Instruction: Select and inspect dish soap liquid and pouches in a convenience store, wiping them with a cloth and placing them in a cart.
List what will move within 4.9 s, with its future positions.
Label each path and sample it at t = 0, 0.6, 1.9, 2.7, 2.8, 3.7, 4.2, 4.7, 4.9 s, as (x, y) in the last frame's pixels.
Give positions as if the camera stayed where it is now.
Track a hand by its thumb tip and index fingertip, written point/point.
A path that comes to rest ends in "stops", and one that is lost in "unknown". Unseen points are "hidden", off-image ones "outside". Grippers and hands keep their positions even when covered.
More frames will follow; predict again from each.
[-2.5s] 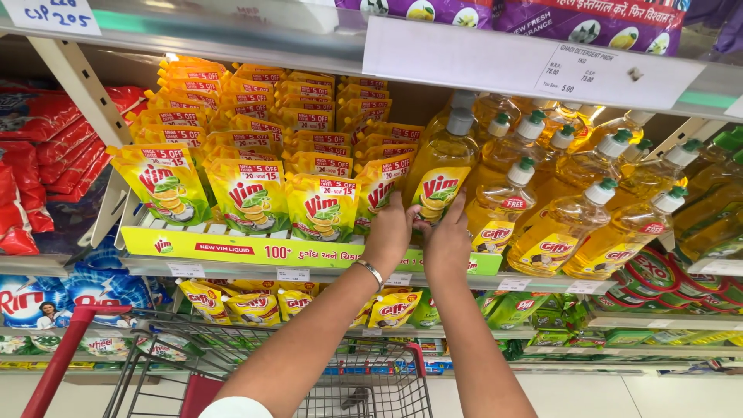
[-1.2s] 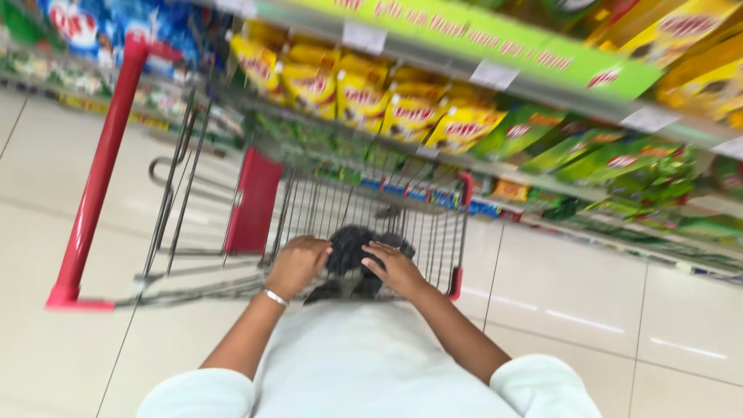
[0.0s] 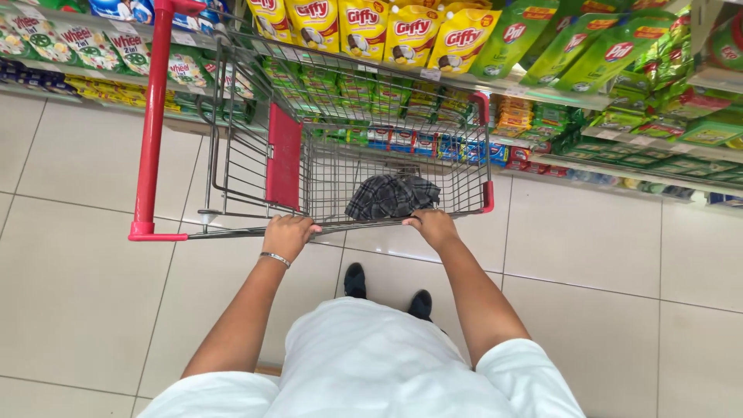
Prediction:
shopping cart with red handle: (337, 157) (387, 164) (453, 167) (444, 184) (445, 172) (513, 144) stops
left hand: (320, 227)/(307, 228) (373, 240)/(361, 240) (449, 238)/(438, 238) (432, 245)/(422, 229) (435, 229)/(430, 217) outside outside outside outside
right hand: (401, 223)/(413, 220) (448, 234)/(458, 231) (518, 237)/(525, 235) (509, 260)/(507, 250) (506, 248)/(504, 239) outside outside outside outside

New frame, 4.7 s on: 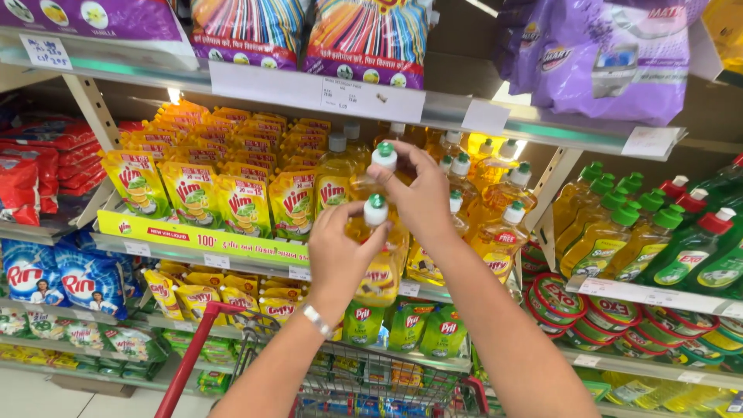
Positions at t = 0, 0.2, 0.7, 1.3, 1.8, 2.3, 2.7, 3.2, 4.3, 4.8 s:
Giffy dish soap twin pack: (377, 238) (362, 304) (330, 411) outside (314, 402) stops
Giffy dish soap twin pack: (432, 246) (432, 246) (432, 246) (432, 246) (432, 246) (430, 226) (416, 219) (371, 315) (353, 396) (353, 396)
left hand: (384, 226)/(364, 208) (367, 301)/(342, 282) outside outside (365, 395)/(358, 390) (455, 226)/(439, 209) (444, 241)/(423, 224) (409, 359)/(382, 339) outside (418, 342)/(416, 343)
right hand: (373, 171)/(386, 146) (358, 249)/(371, 219) (330, 407)/(332, 386) outside/(323, 412) (353, 361)/(352, 356) (443, 175)/(471, 157) (432, 195)/(450, 180) (391, 306)/(397, 280) outside/(356, 411) (444, 325)/(437, 319)

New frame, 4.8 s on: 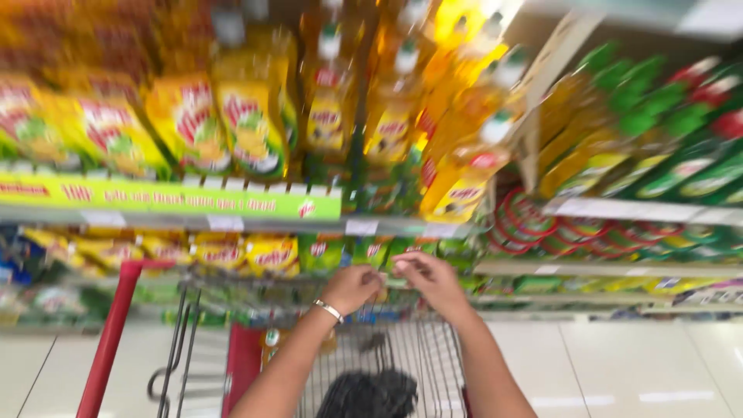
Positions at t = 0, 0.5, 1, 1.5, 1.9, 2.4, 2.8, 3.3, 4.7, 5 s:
Giffy dish soap twin pack: (467, 172) (451, 178) (450, 181) (462, 252) (357, 392) (307, 410) (294, 402) (304, 399) hidden hidden
Giffy dish soap twin pack: (470, 81) (470, 81) (470, 81) (470, 81) (470, 81) (470, 81) (470, 81) (470, 81) (432, 129) (432, 123)
left hand: (378, 281)/(377, 281) (475, 128)/(451, 91) (502, 144)/(453, 114) (499, 308)/(504, 229) (367, 400)/(346, 365) (309, 410)/(300, 395) (300, 401)/(291, 388) (303, 402)/(297, 382) (427, 171)/(399, 154) (426, 166)/(394, 155)
right hand: (403, 266)/(396, 259) (448, 188)/(491, 147) (431, 205)/(486, 146) (424, 291)/(477, 236) outside/(355, 358) outside/(301, 381) outside/(289, 378) (313, 413)/(301, 379) (434, 172)/(453, 158) (430, 164)/(448, 149)

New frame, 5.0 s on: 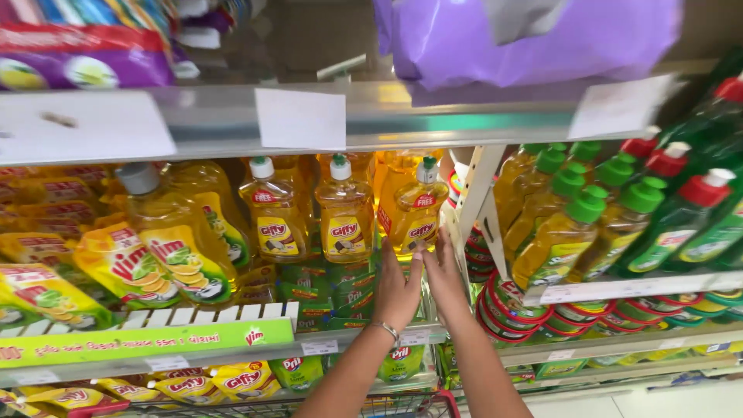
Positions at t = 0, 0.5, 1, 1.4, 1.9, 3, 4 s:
Giffy dish soap twin pack: (414, 211) (418, 223) (415, 239) (433, 328) outside outside outside
left hand: (419, 253)/(384, 239) (408, 252)/(386, 239) (424, 267)/(375, 206) (425, 382)/(375, 285) outside outside (338, 299)/(316, 275)
right hand: (423, 249)/(443, 226) (438, 248)/(448, 230) (427, 275)/(434, 232) (455, 360)/(463, 311) outside outside (368, 294)/(381, 271)

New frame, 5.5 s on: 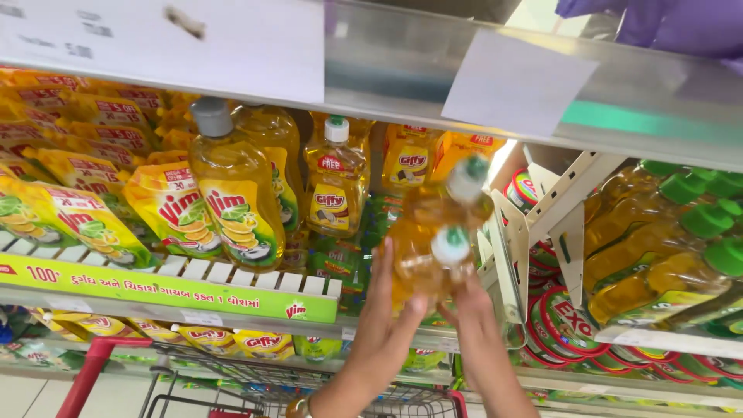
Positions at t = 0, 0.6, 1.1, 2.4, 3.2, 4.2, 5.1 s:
Giffy dish soap twin pack: (435, 238) outside outside (371, 411) stops
Giffy dish soap twin pack: (337, 183) (337, 183) (337, 183) (337, 183) (309, 159) (353, 181) outside
left hand: (422, 298)/(383, 245) outside/(438, 413) outside/(414, 409) (325, 347)/(334, 337) (329, 221)/(285, 184) (336, 224)/(316, 199) outside/(436, 417)
right hand: (476, 291)/(458, 261) outside (448, 415)/(427, 413) (412, 411)/(411, 396) (315, 206)/(349, 158) (404, 187)/(397, 186) unknown

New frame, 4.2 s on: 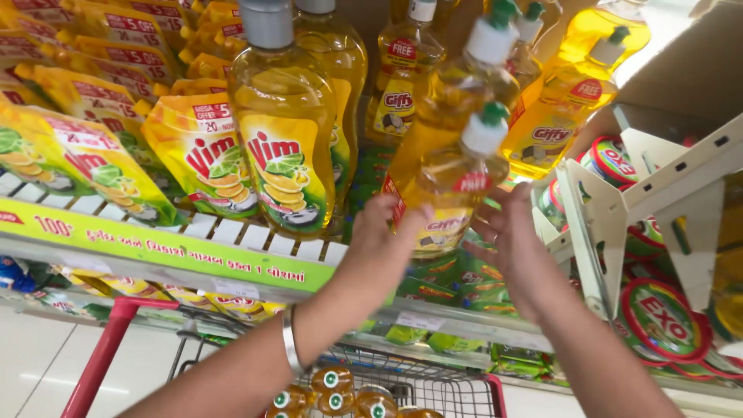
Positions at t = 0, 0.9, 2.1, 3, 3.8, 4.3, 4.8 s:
Giffy dish soap twin pack: (447, 174) outside outside outside outside stops
left hand: (429, 226)/(394, 193) outside outside (374, 407)/(372, 402) outside outside outside

